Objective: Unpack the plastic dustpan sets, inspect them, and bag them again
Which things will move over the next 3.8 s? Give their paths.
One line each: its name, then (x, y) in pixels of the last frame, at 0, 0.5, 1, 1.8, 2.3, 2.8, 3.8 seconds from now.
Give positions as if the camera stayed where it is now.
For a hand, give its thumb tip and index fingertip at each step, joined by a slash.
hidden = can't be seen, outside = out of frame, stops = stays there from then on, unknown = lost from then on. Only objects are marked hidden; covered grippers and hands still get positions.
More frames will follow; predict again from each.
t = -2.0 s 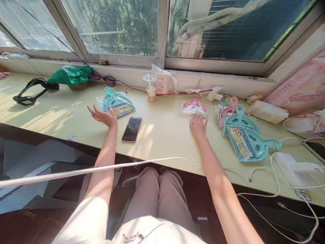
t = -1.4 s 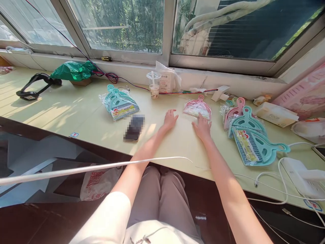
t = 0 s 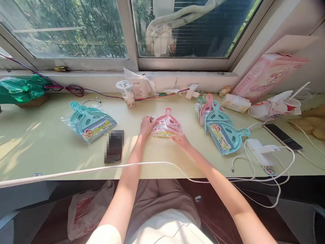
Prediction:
pink dustpan: (167, 126) (164, 125) (159, 117) (166, 120) (165, 122) (171, 117) (172, 125)
pink hand brush: (168, 124) (163, 123) (158, 114) (164, 117) (163, 120) (170, 115) (174, 120)
yellow label card: (166, 134) (164, 133) (163, 124) (172, 129) (174, 126) (178, 123) (192, 135)
clear plastic bag: (166, 127) (163, 126) (158, 118) (162, 118) (119, 103) (103, 120) (103, 120)
left hand: (157, 122)/(154, 122) (150, 119)/(149, 120) unknown
right hand: (171, 140)/(167, 137) (150, 183)/(144, 186) (168, 126)/(165, 126) (174, 125)/(176, 124) (174, 125)/(176, 126) (178, 121)/(178, 121) (171, 123)/(175, 121)

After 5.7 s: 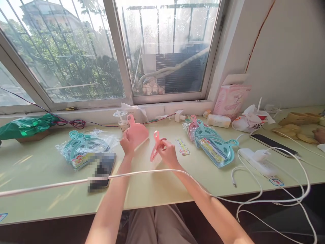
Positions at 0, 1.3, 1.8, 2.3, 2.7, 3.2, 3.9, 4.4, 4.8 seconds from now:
pink dustpan: (136, 134) (160, 147) (160, 145) (144, 137) (148, 139) (158, 141) (155, 139) (158, 139) (156, 143)
pink hand brush: (156, 146) (160, 142) (159, 141) (143, 136) (146, 138) (156, 139) (153, 137) (157, 137) (154, 141)
yellow label card: (183, 147) (183, 147) (179, 144) (176, 140) (170, 143) (162, 148) (158, 144) (165, 141) (160, 142)
clear plastic bag: (99, 142) (99, 142) (99, 142) (99, 142) (99, 142) (99, 142) (99, 142) (101, 142) (113, 142)
left hand: (134, 133)/(133, 128) (156, 138)/(158, 138) (156, 136)/(156, 136) (144, 139)/(142, 136) (146, 139)/(146, 135) (160, 148)/(158, 137) (155, 144)/(153, 136) (119, 139)/(113, 135) (110, 141)/(112, 141)
right hand: (159, 144)/(159, 147) (161, 136)/(161, 134) (165, 132)/(164, 132) (176, 143)/(175, 139) (167, 138)/(168, 138) (164, 139)/(166, 139) (160, 144)/(161, 141) (164, 142)/(165, 139) (160, 142)/(163, 141)

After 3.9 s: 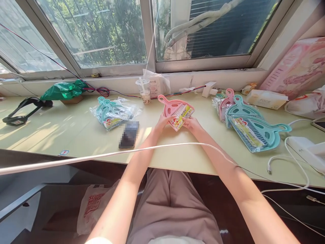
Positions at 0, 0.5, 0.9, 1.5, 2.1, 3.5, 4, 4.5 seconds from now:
yellow label card: (181, 117) (188, 115) (184, 116) (185, 115) (182, 114) (186, 112) (185, 113) (183, 114)
clear plastic bag: (123, 110) (121, 109) (131, 111) (148, 106) (153, 94) (163, 95) (151, 93) (157, 94)
left hand: (177, 117)/(174, 109) (139, 108)/(133, 104) (130, 109)/(132, 110) (153, 111)/(155, 111) (158, 109)/(159, 109) (161, 106)/(158, 95) (144, 106)/(147, 97) (158, 112)/(156, 98)

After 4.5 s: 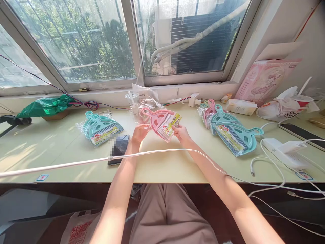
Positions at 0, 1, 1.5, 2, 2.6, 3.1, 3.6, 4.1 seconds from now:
pink dustpan: (162, 124) (168, 123) (163, 125) (169, 120) (167, 118) (169, 120) (152, 134) (166, 121)
pink hand brush: (160, 122) (166, 121) (161, 124) (167, 117) (166, 116) (168, 117) (150, 132) (165, 119)
yellow label card: (172, 125) (178, 123) (172, 126) (174, 124) (174, 125) (176, 126) (163, 137) (171, 128)
clear plastic bag: (146, 110) (139, 109) (149, 109) (153, 112) (157, 114) (150, 110) (145, 120) (162, 119)
left hand: (148, 125)/(146, 111) (137, 122)/(134, 109) (150, 126)/(149, 114) unknown
right hand: (170, 125)/(172, 124) (175, 124)/(176, 121) (170, 125)/(171, 123) (173, 125)/(176, 124) (175, 123)/(176, 123) (177, 121)/(179, 120) (163, 132)/(163, 128) (174, 124)/(177, 123)

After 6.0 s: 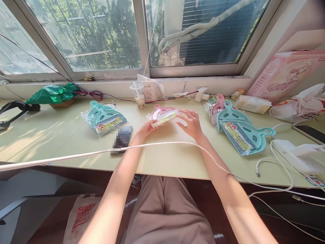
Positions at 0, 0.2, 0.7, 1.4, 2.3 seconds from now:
right hand: (176, 122)/(175, 116) (174, 126)/(171, 120) (175, 125)/(174, 120) (171, 130)/(170, 124) (173, 128)/(169, 124)

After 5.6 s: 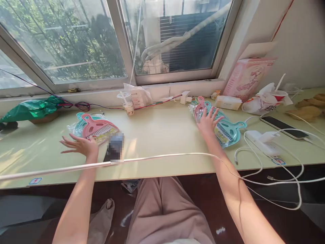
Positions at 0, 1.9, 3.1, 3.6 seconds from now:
teal dustpan and brush set: (227, 133) (155, 113) (174, 107) (161, 117)
clear plastic bag: (225, 134) (155, 117) (151, 120) (143, 123)
right hand: (195, 119)/(203, 108) (166, 122)/(167, 122) (179, 115)/(181, 114) (167, 123)/(169, 121)

